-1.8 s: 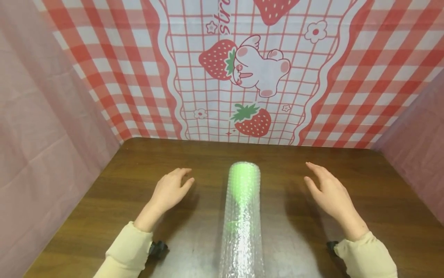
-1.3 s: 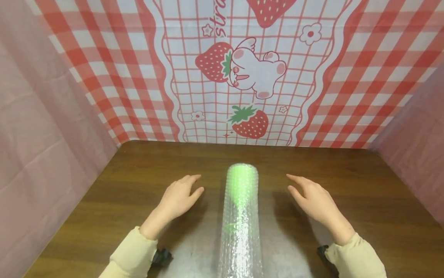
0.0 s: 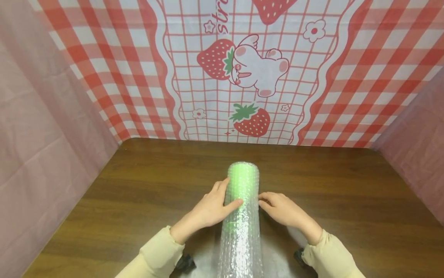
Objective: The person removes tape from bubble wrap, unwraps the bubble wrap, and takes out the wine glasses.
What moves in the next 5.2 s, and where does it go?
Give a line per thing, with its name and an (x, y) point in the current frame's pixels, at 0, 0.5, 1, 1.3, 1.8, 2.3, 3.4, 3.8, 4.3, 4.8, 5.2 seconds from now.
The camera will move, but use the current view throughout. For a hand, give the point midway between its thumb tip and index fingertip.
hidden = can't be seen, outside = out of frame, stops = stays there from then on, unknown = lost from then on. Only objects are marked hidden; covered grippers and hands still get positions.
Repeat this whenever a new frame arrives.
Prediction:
left hand: (239, 187) (239, 188) (240, 187) (242, 190) (238, 191) (232, 185) (230, 185) (232, 187) (234, 190) stops
right hand: (261, 199) (261, 198) (261, 197) (260, 198) (261, 195) (254, 195) (254, 192) (255, 193) stops

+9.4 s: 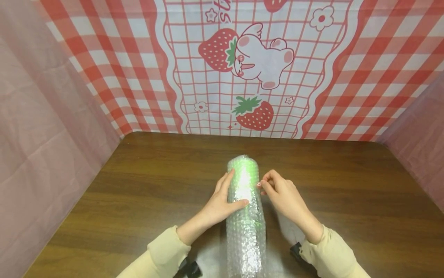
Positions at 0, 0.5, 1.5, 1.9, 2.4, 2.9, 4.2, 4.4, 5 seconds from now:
small strip of clear tape: (259, 184) (259, 183) (259, 183) (258, 183) (256, 182) (253, 180) (246, 177) (248, 176) (245, 181)
right hand: (266, 183) (264, 181) (264, 181) (264, 182) (262, 181) (259, 179) (255, 179) (257, 177) (260, 185)

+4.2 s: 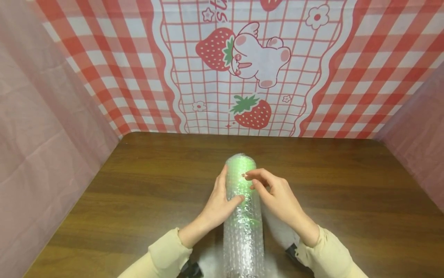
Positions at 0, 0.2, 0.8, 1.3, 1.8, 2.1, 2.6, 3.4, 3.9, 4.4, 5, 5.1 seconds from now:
small strip of clear tape: (244, 175) (246, 175) (243, 179) (243, 179) (243, 179) (243, 179) (241, 180) (237, 183) (235, 185) stops

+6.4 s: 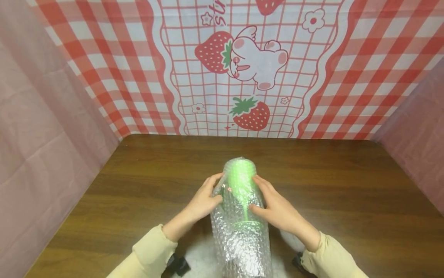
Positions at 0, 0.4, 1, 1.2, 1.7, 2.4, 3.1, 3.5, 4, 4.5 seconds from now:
small strip of clear tape: (230, 189) (230, 185) (230, 180) (230, 180) (227, 180) (227, 178) (227, 176) (224, 178) (213, 181) (204, 183)
left hand: (227, 185) (230, 170) (234, 155) (235, 155) (238, 157) (236, 157) (230, 156) (226, 157) (224, 157) (221, 159)
right hand: (255, 189) (253, 189) (253, 189) (254, 185) (251, 179) (250, 176) unknown

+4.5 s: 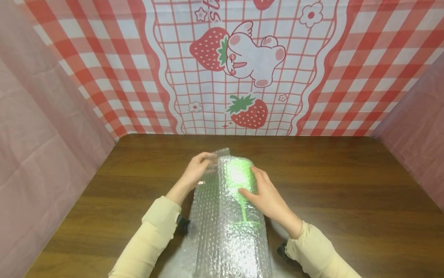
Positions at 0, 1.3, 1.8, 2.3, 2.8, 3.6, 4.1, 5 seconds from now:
small strip of clear tape: (201, 183) (192, 186) (189, 189) (187, 188) (184, 188) (180, 192) (181, 193) hidden
left hand: (219, 159) (211, 162) (208, 163) (207, 164) (205, 165) (204, 160) (209, 148) (227, 171)

